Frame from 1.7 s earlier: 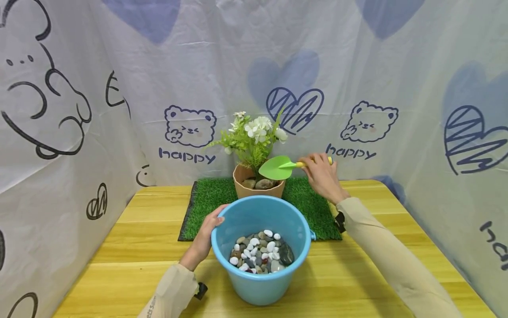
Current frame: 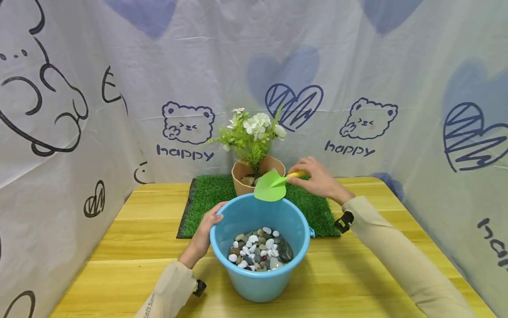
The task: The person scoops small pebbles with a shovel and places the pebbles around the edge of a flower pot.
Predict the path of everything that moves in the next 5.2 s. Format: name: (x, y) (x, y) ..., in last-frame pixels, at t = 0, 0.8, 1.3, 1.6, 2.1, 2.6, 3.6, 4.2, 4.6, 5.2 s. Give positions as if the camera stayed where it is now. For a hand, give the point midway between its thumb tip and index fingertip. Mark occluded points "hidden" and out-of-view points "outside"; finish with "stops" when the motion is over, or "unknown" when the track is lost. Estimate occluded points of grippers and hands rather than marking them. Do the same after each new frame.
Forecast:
green shovel with yellow handle: (281, 181) (272, 202) (272, 216) (272, 217) (274, 219) (276, 222) (282, 233) (275, 243) (271, 241) (267, 224)
right hand: (284, 178) (272, 193) (268, 200) (267, 202) (269, 206) (269, 209) (276, 224) (272, 234) (270, 229) (267, 214)

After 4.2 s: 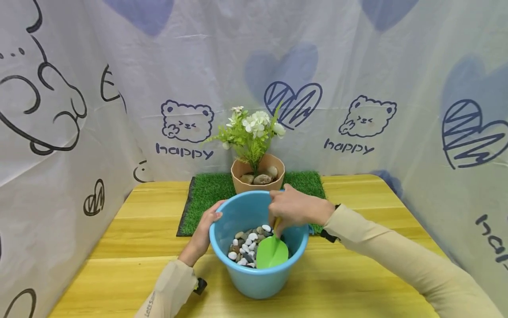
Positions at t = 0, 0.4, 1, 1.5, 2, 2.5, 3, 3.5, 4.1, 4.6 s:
green shovel with yellow handle: (275, 240) (271, 238) (266, 222) (263, 230) (264, 240) (264, 243) (264, 234) (259, 234) (262, 224) (274, 216)
large dark gray stone: hidden hidden hidden hidden hidden hidden (236, 258) (232, 256) (232, 246) (243, 230)
glossy dark red pebble: hidden hidden hidden hidden (252, 266) (254, 264) (250, 255) (244, 253) (246, 238) (258, 227)
right hand: (271, 231) (269, 227) (266, 212) (264, 219) (263, 229) (263, 233) (265, 222) (259, 222) (266, 215) (277, 206)

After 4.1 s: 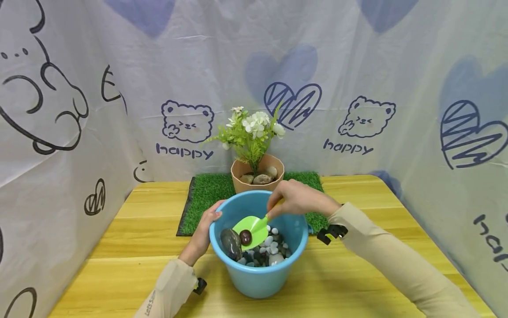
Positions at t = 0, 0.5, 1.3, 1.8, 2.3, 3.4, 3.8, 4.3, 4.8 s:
green shovel with yellow handle: (262, 223) (274, 215) (280, 209) (280, 205) (283, 185) (281, 168) (279, 166) (280, 167) (282, 163)
large dark gray stone: (231, 244) (243, 228) (249, 216) (250, 215) (255, 185) (265, 175) stops
glossy dark red pebble: (245, 237) (258, 226) (263, 216) (265, 214) (268, 187) (277, 172) (275, 173) hidden hidden
right hand: (265, 214) (276, 206) (284, 202) (284, 199) (288, 181) (286, 168) (282, 165) (282, 164) (285, 161)

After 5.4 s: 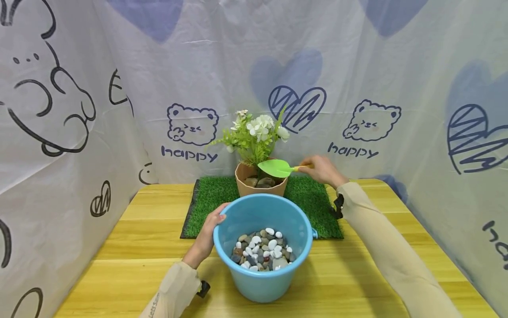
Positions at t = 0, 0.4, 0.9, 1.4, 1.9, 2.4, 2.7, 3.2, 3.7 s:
green shovel with yellow handle: (289, 169) (293, 172) (295, 176) (298, 180) (312, 193) (316, 213) (322, 226) (324, 239) (325, 240)
right hand: (294, 169) (297, 173) (301, 180) (300, 189) (309, 204) (313, 222) (318, 234) (320, 247) (319, 244)

